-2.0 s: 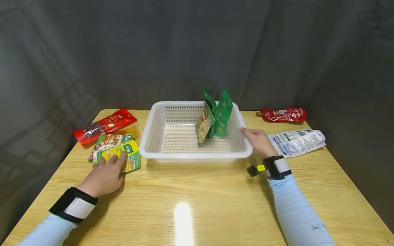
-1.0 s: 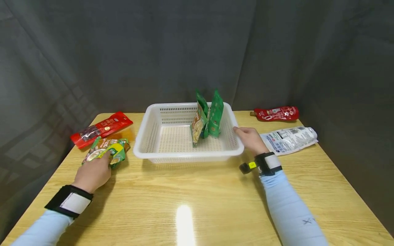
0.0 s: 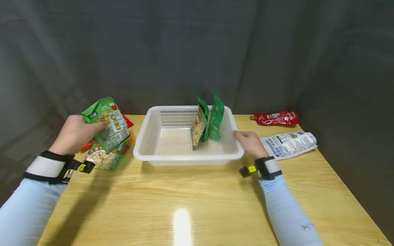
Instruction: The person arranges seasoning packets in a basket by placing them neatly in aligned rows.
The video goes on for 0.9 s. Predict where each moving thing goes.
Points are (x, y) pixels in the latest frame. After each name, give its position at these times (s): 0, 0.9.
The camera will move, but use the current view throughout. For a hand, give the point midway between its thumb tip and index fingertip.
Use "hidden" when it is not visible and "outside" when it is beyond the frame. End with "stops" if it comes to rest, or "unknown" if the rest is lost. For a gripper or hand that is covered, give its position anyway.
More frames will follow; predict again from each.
green and yellow soup packet: (107, 125) (173, 115)
left hand: (103, 124) (174, 110)

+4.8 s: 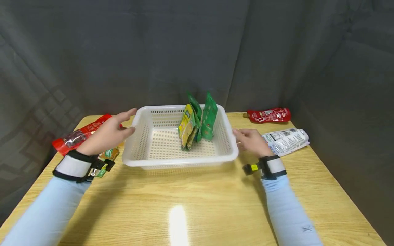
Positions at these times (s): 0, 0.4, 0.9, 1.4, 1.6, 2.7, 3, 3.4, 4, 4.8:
white and blue salt pouch: (284, 141) (284, 141) (276, 140) (272, 138) (269, 140) (274, 139) (273, 133) (284, 114) (242, 95) (163, 107)
left hand: (138, 119) (128, 127) (135, 130) stops
right hand: (237, 133) (281, 139) (280, 144) (275, 137) (274, 139) (281, 141) (279, 135) (288, 116) (248, 96) (174, 110)

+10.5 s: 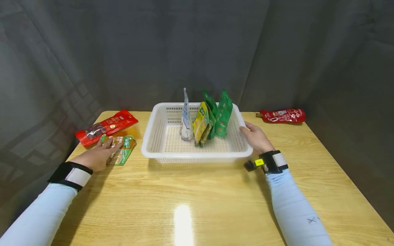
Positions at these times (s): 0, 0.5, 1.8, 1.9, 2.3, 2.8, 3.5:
green and brown soup packet: (118, 150) (122, 149) (142, 109) (146, 108) (175, 108) (183, 114) (191, 121)
left hand: (112, 156) (120, 155) (127, 101) (131, 100) (167, 102) unknown

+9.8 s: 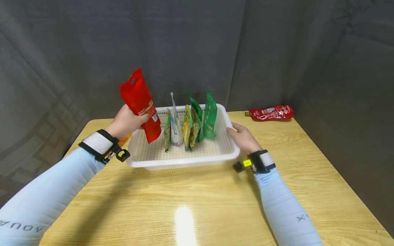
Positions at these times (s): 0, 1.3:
long red seasoning pouch with window: (142, 105) (158, 120)
left hand: (149, 108) (163, 129)

